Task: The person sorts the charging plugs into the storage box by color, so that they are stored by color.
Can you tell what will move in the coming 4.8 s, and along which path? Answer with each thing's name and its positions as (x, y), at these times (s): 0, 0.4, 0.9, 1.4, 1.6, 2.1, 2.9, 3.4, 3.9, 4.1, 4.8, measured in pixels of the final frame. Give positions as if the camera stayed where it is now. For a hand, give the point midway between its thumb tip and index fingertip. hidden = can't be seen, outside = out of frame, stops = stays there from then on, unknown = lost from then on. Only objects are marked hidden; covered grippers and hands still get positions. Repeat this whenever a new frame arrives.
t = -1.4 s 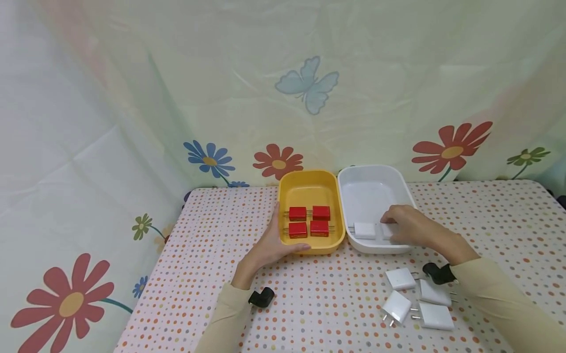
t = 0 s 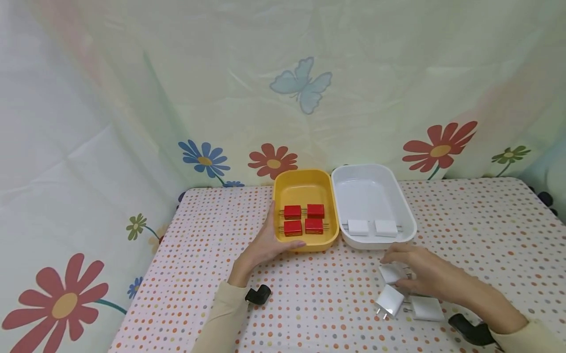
white charging plug: (393, 273) (392, 272) (393, 271) (395, 252) (392, 231) (378, 203) (373, 206) (376, 210) stops
right hand: (399, 279) (396, 279) (398, 278) (400, 258) (398, 239) (384, 207) (383, 207) (387, 211) (393, 206) (401, 208) (438, 280)

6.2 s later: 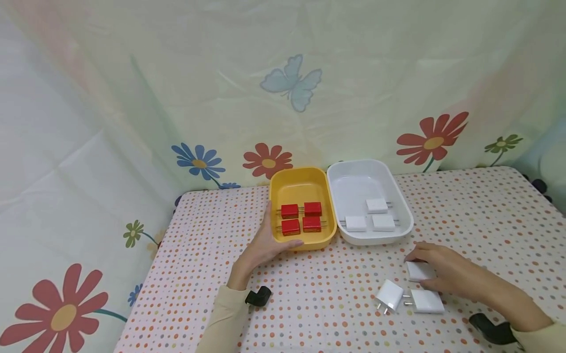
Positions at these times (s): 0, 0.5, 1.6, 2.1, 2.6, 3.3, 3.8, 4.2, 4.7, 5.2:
white charging plug: (421, 271) (421, 253) (363, 191) (367, 190) stops
right hand: (425, 274) (424, 258) (373, 190) (379, 191) unknown

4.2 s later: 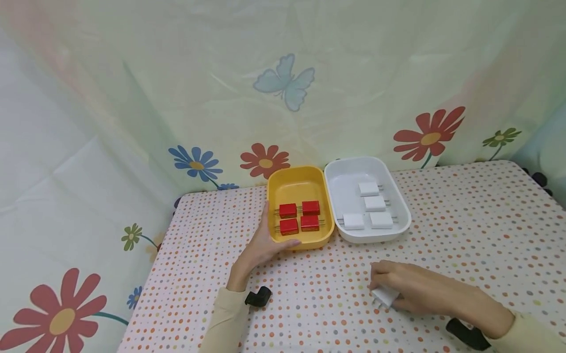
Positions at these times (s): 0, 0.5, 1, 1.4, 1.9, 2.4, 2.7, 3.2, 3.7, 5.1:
white charging plug: (385, 294) (382, 289) (384, 281) (381, 221) (354, 197) (349, 203) stops
right hand: (395, 301) (390, 297) (392, 288) (386, 230) (361, 201) (355, 204) (354, 205) (354, 206) (362, 204) (429, 298)

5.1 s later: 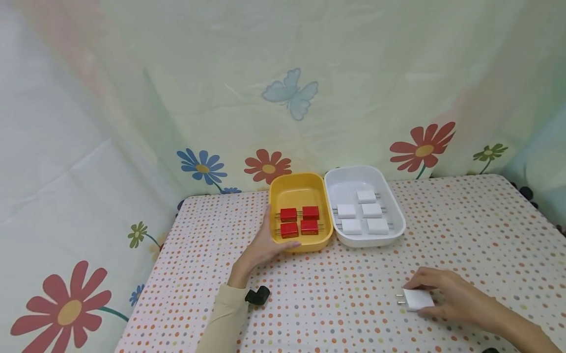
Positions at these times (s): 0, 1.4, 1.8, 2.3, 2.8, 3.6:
white charging plug: (418, 299) (377, 214) (348, 190) (344, 196) stops
right hand: (422, 301) (381, 222) (354, 192) (350, 196) (350, 195) (358, 212)

